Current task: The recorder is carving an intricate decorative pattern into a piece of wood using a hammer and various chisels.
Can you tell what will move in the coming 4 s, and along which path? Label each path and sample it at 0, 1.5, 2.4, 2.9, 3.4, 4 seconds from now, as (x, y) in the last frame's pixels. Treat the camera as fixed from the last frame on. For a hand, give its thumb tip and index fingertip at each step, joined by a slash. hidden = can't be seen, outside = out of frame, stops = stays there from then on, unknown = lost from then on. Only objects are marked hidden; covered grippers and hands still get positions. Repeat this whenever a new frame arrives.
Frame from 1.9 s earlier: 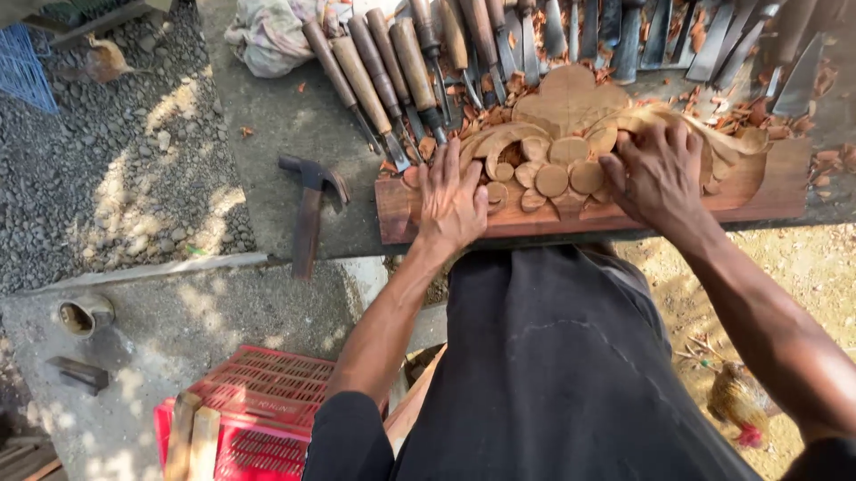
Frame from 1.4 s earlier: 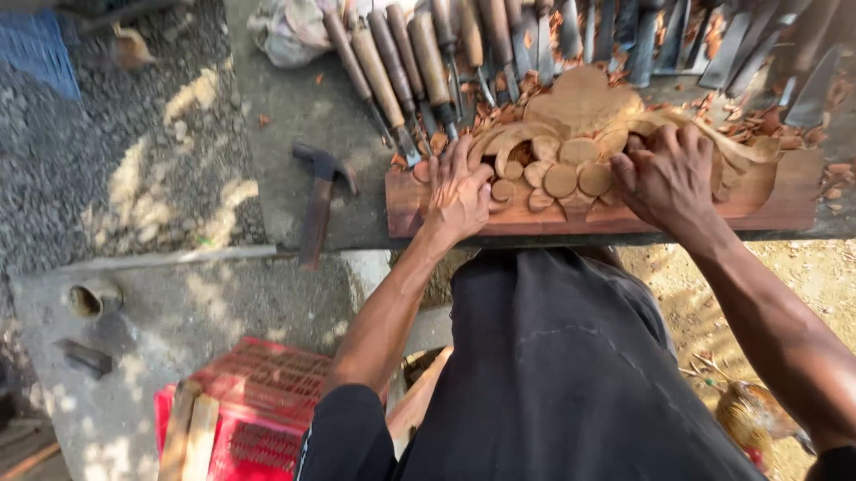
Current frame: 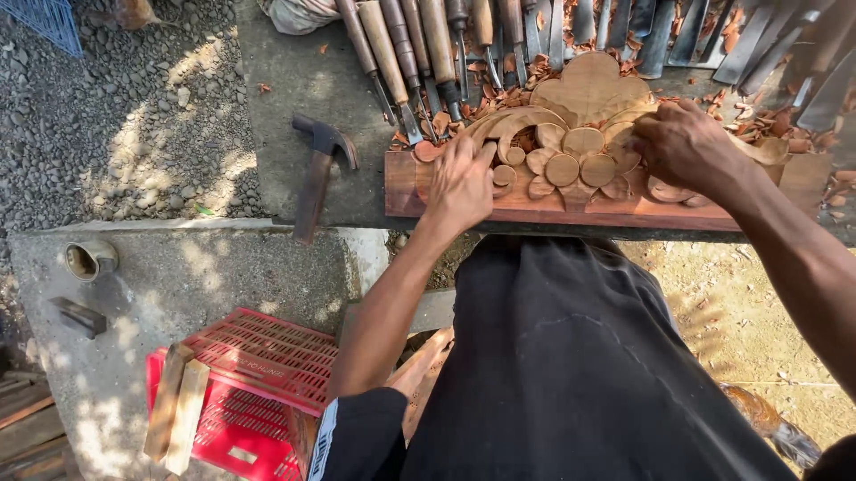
left hand: (491, 172)/(493, 156) (470, 185)/(466, 178) (532, 183)/(544, 140) (526, 182)/(509, 138) (532, 197)/(525, 147) (521, 178)/(520, 143)
right hand: (629, 156)/(640, 140) (649, 171)/(659, 171) (677, 168)/(700, 147) (664, 164)/(670, 153) (665, 185)/(687, 165) (788, 104)/(802, 95)

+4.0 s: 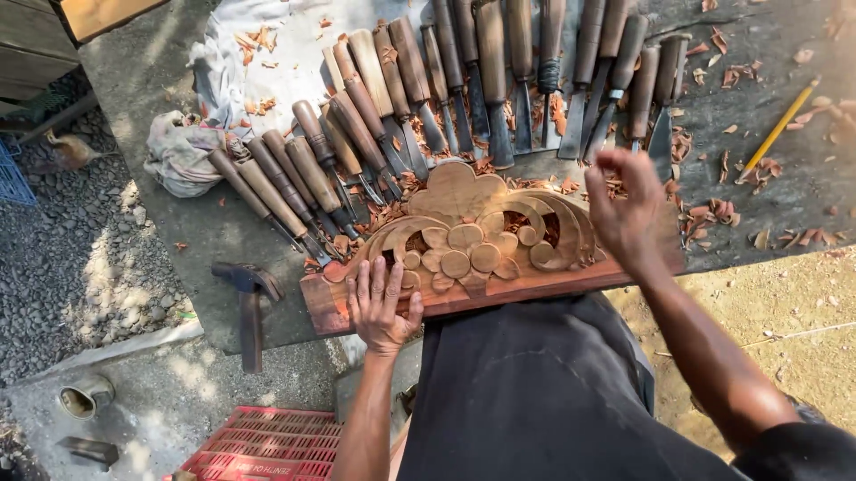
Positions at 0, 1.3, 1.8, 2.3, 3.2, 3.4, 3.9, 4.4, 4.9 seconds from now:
claw hammer: (249, 302) (249, 302) (249, 302) (249, 302) (249, 302) (249, 302) (249, 302) (275, 335) (225, 396)
wide chisel with brown wooden handle: (494, 87) (485, 102) (484, 107) (513, 209) (566, 393) (593, 390) (605, 342) (388, 354) (370, 280)
left hand: (413, 289)/(398, 261) (409, 286)/(388, 261) (404, 296)/(385, 271) (431, 288)/(417, 264) (453, 316)/(468, 275) (446, 319)/(461, 278) (445, 326)/(453, 276) (298, 318)/(271, 307) (274, 349)/(262, 347)
right hand: (592, 169)/(599, 159) (475, 78)/(466, 52) (466, 56)/(471, 56) (634, 156)/(636, 168) (555, 401)/(548, 399) (579, 399)/(574, 399) (602, 363)/(603, 359) (404, 364)/(406, 341) (403, 265)/(408, 256)

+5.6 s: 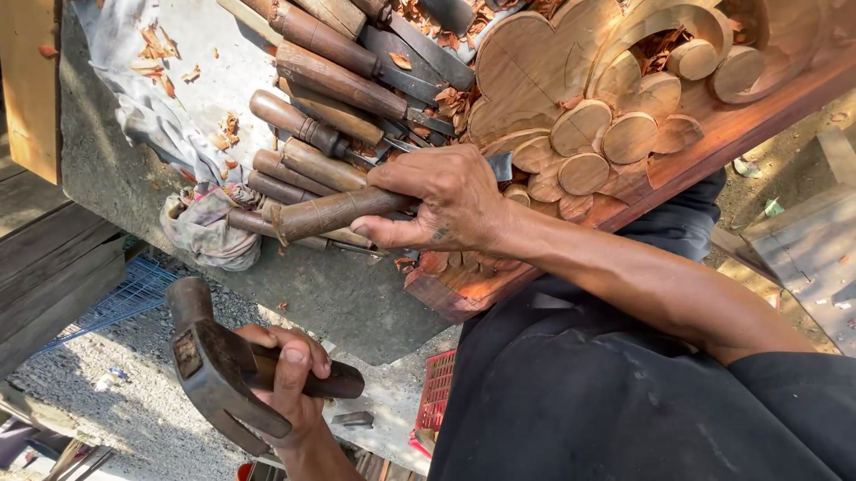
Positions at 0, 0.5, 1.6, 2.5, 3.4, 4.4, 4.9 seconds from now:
claw hammer: (247, 367) (251, 368) (138, 362) (225, 333) (315, 334) (272, 401) (353, 364)
wide chisel with brown wooden handle: (379, 200) (373, 203) (378, 210) (382, 204) (393, 215) (400, 243) (414, 247)
left hand: (297, 345)/(265, 339) (299, 345)/(270, 337) (248, 284)/(222, 296) (270, 301)/(278, 319) (345, 339)/(323, 325) (344, 348)/(317, 349) (366, 337)/(371, 338)
right hand: (365, 226)/(374, 189) (366, 225)/(376, 188) (368, 233)/(374, 194) (385, 236)/(388, 196) (386, 239)/(386, 195) (412, 269)/(394, 226) (428, 272)/(413, 230)

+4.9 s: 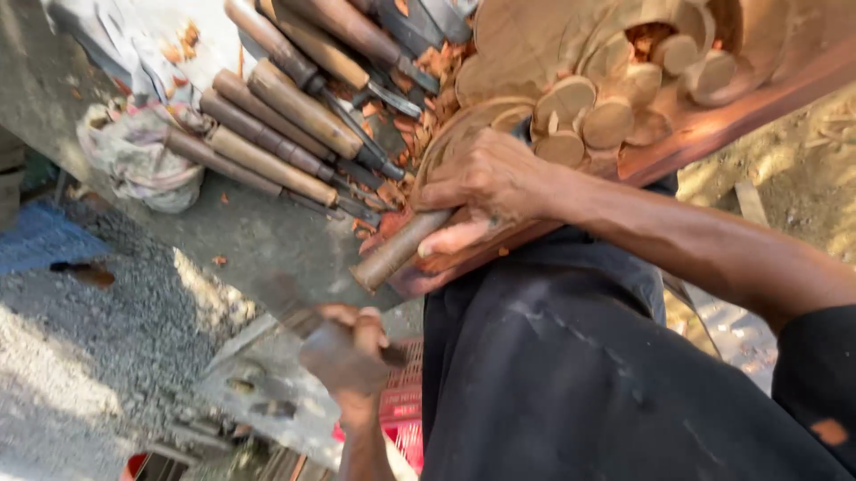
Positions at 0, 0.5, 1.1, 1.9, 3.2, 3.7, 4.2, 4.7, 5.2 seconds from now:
claw hammer: (334, 345) (354, 349) (364, 322) (269, 316) (217, 301) (320, 292) (346, 304) (321, 323) (252, 319)
wide chisel with brown wooden handle: (425, 224) (439, 234) (590, 321) (381, 194) (388, 183) (406, 201) (417, 207) (471, 281) (372, 190)
left hand: (350, 318)/(354, 320) (397, 312)/(380, 315) (390, 302)/(377, 308) (318, 288)/(291, 291) (257, 288)/(262, 285) (354, 280)/(333, 285) (353, 300)/(339, 305) (366, 304)/(350, 310) (314, 293)/(274, 288)
right hand: (437, 251)/(425, 207) (446, 262)/(429, 219) (570, 325)/(554, 253) (370, 222)/(385, 179) (386, 211)/(397, 168) (398, 223)/(409, 180) (413, 234)/(416, 187) (474, 306)/(480, 256) (365, 217)/(378, 176)

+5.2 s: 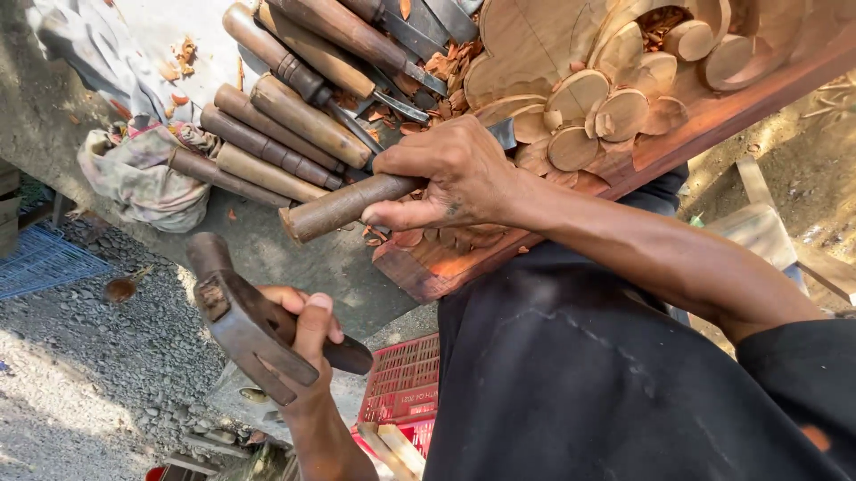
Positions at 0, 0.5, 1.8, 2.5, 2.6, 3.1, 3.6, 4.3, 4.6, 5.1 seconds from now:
claw hammer: (261, 327) (228, 301) (297, 331) (250, 355) (336, 304) (331, 299) (282, 314) (338, 322) (259, 377) (288, 358)
wide chisel with brown wooden handle: (381, 190) (393, 174) (396, 214) (400, 215) (410, 211) (395, 202) (411, 291) (399, 224) (408, 238) (405, 233)
left hand: (323, 298)/(282, 294) (325, 265)/(302, 279) (347, 304)/(331, 311) (319, 315)/(302, 320) (345, 309)/(328, 314) (373, 280)/(353, 286) (337, 293)/(314, 298) (366, 305)/(348, 306) (333, 325)/(308, 339) (360, 317)/(338, 327)
right hand: (375, 219)/(386, 175) (391, 200)/(403, 165) (399, 242)/(402, 198) (403, 237)/(403, 192) (404, 236)/(403, 192) (400, 233)/(402, 187) (416, 308)/(426, 251) (396, 249)/(394, 206) (409, 270)/(399, 222) (405, 262)/(396, 218)

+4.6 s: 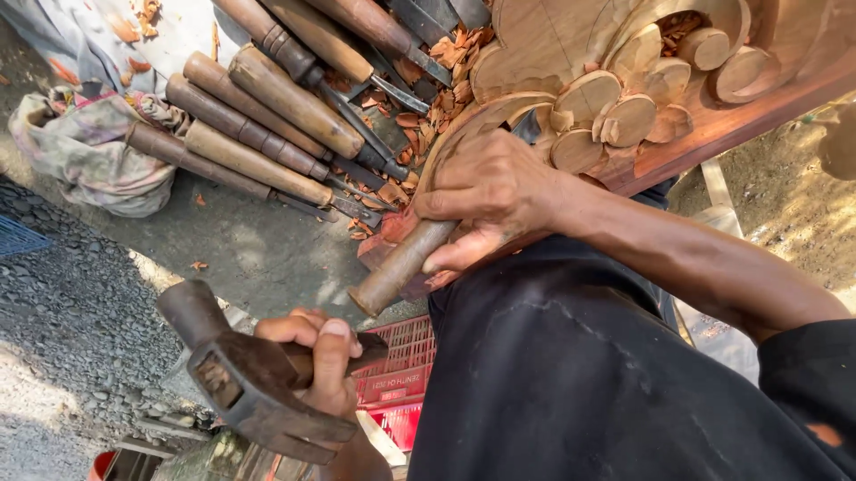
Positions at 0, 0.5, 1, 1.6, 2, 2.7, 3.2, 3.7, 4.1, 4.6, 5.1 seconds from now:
claw hammer: (261, 377) (290, 354) (304, 323) (321, 307) (296, 277) (297, 244) (294, 220) (300, 226) (297, 229) (299, 224) (297, 214)
wide chisel with brown wooden handle: (433, 230) (432, 225) (430, 205) (482, 298) (516, 217) outside outside outside outside outside outside
left hand: (341, 319)/(316, 335) (368, 311)/(345, 321) (367, 294)/(343, 297) (367, 281)/(350, 289) (317, 282)/(308, 280) (317, 244)/(306, 246) (314, 222)/(303, 227) (318, 227)/(309, 232) (316, 233)/(311, 235) (318, 224)/(309, 229) (316, 215)/(306, 221)
right hand: (432, 265)/(424, 212) (430, 256)/(423, 207) (433, 236)/(430, 188) (480, 284)/(477, 223) (502, 229)/(508, 135) outside outside outside outside outside outside

